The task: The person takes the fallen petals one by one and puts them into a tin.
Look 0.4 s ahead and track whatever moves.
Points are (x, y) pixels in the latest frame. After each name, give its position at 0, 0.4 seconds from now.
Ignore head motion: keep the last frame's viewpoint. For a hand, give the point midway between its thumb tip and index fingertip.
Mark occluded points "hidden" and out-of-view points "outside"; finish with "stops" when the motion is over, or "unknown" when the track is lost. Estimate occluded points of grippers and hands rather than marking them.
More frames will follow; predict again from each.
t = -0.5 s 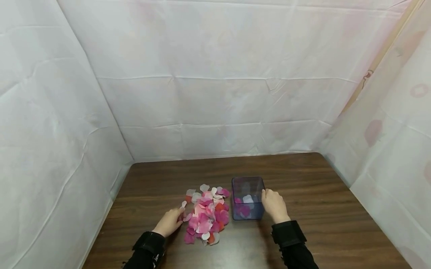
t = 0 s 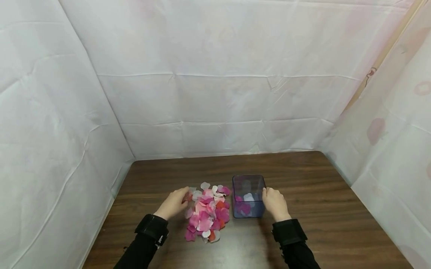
magenta petal: (187, 197) (212, 184)
left hand: (187, 202) (212, 190)

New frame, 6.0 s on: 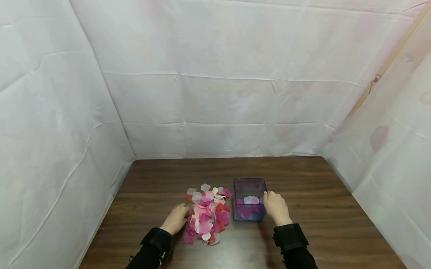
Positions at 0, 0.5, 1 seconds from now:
small white petal: hidden (183, 213) (187, 202)

